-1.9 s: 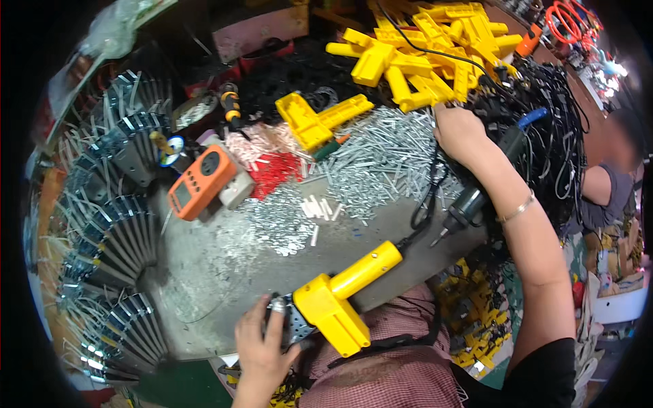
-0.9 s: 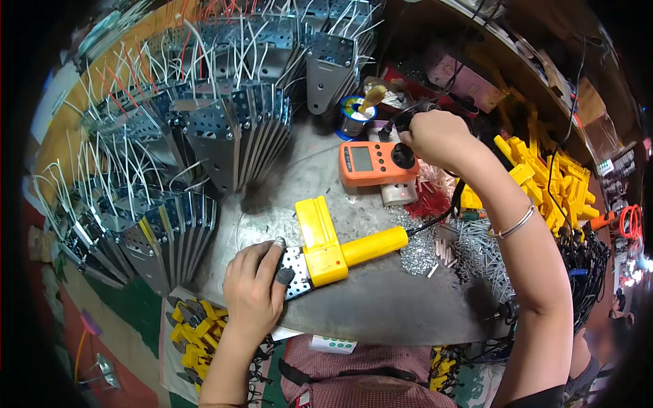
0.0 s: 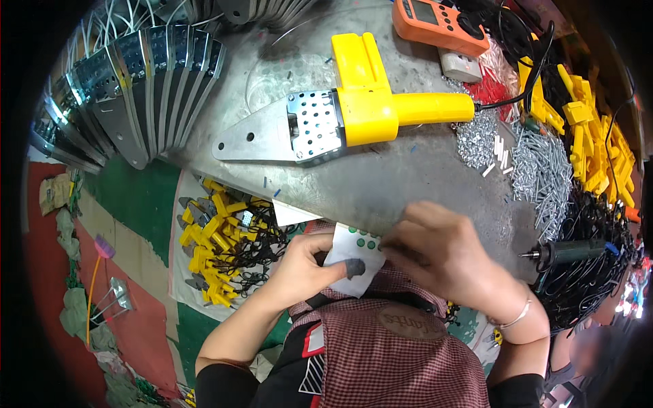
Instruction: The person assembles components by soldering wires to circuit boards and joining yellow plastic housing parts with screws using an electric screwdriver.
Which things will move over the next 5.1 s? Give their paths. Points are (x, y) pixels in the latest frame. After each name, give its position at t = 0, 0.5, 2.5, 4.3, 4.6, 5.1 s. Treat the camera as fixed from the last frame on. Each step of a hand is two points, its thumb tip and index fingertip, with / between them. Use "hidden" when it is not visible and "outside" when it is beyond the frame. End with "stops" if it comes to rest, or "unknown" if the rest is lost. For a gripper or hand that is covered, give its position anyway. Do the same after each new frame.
white sheet of green stickers: (355, 257) (347, 244) (359, 247) stops
metal heating plate with white wires: hidden hidden (520, 97) (472, 216) (474, 223) (444, 207)
black gasket ring: hidden hidden hidden (521, 227) (519, 208) (516, 227)
left hand: (353, 274)/(358, 249) (348, 257)/(353, 243) (263, 272)/(247, 248) (456, 235)/(486, 173) (458, 245)/(488, 180) (445, 247)/(487, 204)
right hand: (396, 258)/(401, 243) (373, 255)/(379, 244) (583, 116)/(589, 80) (491, 234)/(497, 233) (486, 233)/(499, 234) (487, 255)/(489, 239)

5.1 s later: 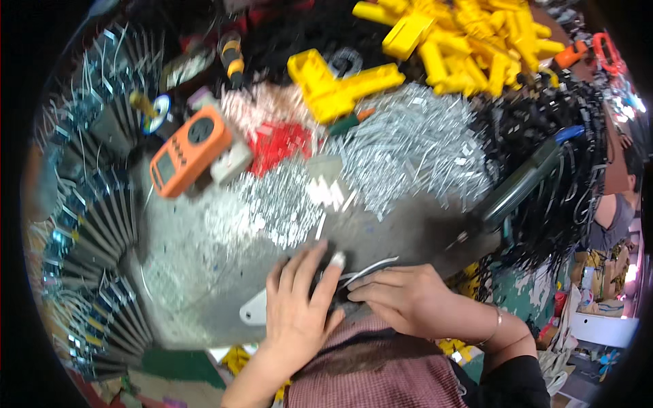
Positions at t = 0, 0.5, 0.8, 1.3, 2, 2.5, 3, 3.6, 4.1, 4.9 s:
metal heating plate with white wires: (291, 301) (289, 302) (300, 303) (300, 303) (300, 303) (300, 303) (300, 303) (300, 303) (304, 301) (308, 299)
yellow plastic housing half: (404, 31) (401, 22) (412, 57) (192, 275) (211, 283) (275, 274) (283, 276) (266, 271) (291, 304) (354, 269)
long silver screw: hidden hidden hidden hidden hidden (327, 276) (333, 271) (299, 256) hidden hidden
long silver screw: hidden hidden hidden hidden hidden hidden hidden (329, 310) (301, 307) (386, 282)
left hand: (338, 311)/(335, 263) (342, 310)/(342, 268) (317, 311)/(288, 264) (181, 315)/(190, 250) (202, 325)/(218, 256) (303, 319)/(258, 242) (313, 308)/(262, 260) (292, 305)/(253, 261) (305, 297)/(268, 263) (336, 313)/(320, 261)
right hand: (377, 298)/(363, 289) (394, 33)/(399, 20) (459, 115)/(436, 106) (429, 149)/(429, 136) (432, 155)/(431, 148) (357, 265)/(357, 253) (347, 274)/(353, 253) (340, 298)/(287, 269) (317, 300)/(316, 285) (393, 279)/(393, 255)

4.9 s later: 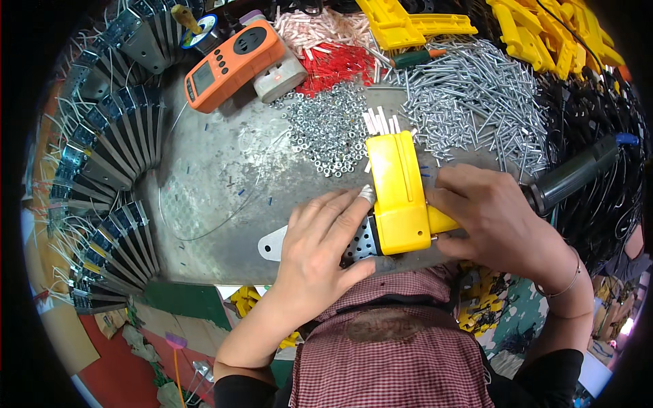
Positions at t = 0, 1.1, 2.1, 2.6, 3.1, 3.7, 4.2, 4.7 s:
metal heating plate with white wires: (342, 241) (294, 244) (299, 243) (330, 240) (330, 240) (330, 240) (332, 240) (337, 242)
yellow plastic housing half: (406, 212) (401, 214) (393, 220) stops
dark green electric screwdriver: (573, 175) (574, 172) (535, 178) (526, 184) stops
small silver nut: hidden hidden hidden hidden (298, 147) (326, 211) (347, 225) (356, 220)
left hand: (368, 264)/(366, 197) (381, 266)/(426, 219) (371, 266)/(404, 197) (358, 234)/(339, 146) (267, 205)/(286, 149) (315, 226)/(312, 211) (342, 247)/(340, 232) (339, 245)/(344, 225)
right hand: (442, 235)/(448, 208) (561, 173)/(594, 171) (576, 165)/(554, 140) (570, 170)/(544, 130) (564, 167)/(542, 135) (568, 169)/(550, 138) (569, 170)/(552, 148) (573, 168)/(551, 146)

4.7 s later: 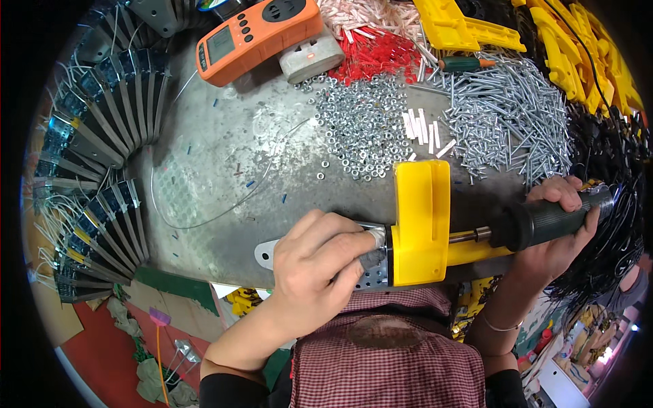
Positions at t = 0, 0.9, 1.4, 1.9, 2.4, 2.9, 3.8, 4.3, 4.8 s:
metal heating plate with white wires: (357, 255) (347, 263) (340, 256) (332, 246) (330, 248) (323, 250) hidden hidden hidden
black gasket ring: (390, 255) (375, 258) (380, 253) (379, 250) (377, 251) hidden hidden hidden hidden
yellow plastic housing half: (424, 241) (414, 236) (415, 238) (417, 235) (416, 235) (401, 241) (433, 235) (414, 220) (414, 220)
dark green electric screwdriver: (549, 219) (542, 258) (537, 257) (541, 253) (539, 253) (540, 254) (596, 209) stops
small silver nut: hidden hidden (323, 169) (366, 276) (373, 274) hidden hidden hidden hidden
left hand: (358, 257)/(368, 238) (368, 280)/(377, 223) (305, 206)/(310, 185) (359, 292)/(355, 282) (361, 291)/(363, 279) (334, 282)/(339, 275) (315, 281)/(324, 241) (344, 266)/(364, 208) (374, 286)/(391, 227)
right hand: (596, 210)/(580, 184) (590, 258)/(582, 229) (582, 259)/(575, 222) (585, 253)/(576, 219) (584, 251)/(576, 225) (571, 257)/(550, 233) (566, 271)/(606, 258) (620, 264)/(623, 269) (603, 260)/(609, 237)

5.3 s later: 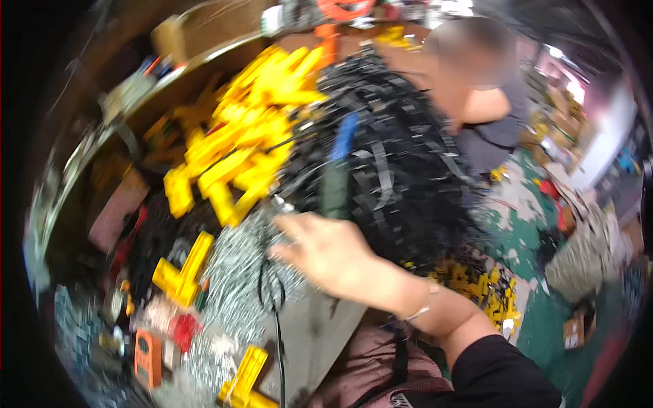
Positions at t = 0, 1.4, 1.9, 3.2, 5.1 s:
black power cord: (271, 291) (262, 287) (265, 281) (265, 294) (294, 271)
small white insulating sleeve: hidden hidden (217, 364) (243, 379) hidden
left hand: outside/(280, 406) (214, 359)/(215, 339) (215, 374)/(198, 358) (228, 384)/(196, 361) (235, 394)/(214, 382)
right hand: (273, 249)/(283, 223) (265, 353)/(270, 363) (247, 367)/(248, 367) (252, 379)/(244, 374) (251, 398)/(249, 388)

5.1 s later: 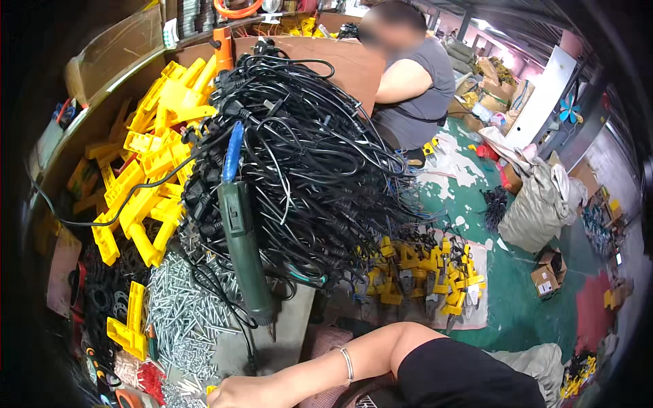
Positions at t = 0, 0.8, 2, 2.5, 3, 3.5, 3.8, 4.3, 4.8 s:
black power cord: (227, 301) hidden (205, 320) (208, 321) (207, 324) (214, 328) (205, 334) (201, 332) (204, 313)
small white insulating sleeve: hidden hidden (223, 387) (225, 391) (221, 391) (229, 401) outside hidden hidden
left hand: outside outside outside outside outside outside outside outside (157, 396)/(148, 377)
right hand: outside outside outside/(228, 404) outside outside outside outside/(237, 407) outside outside

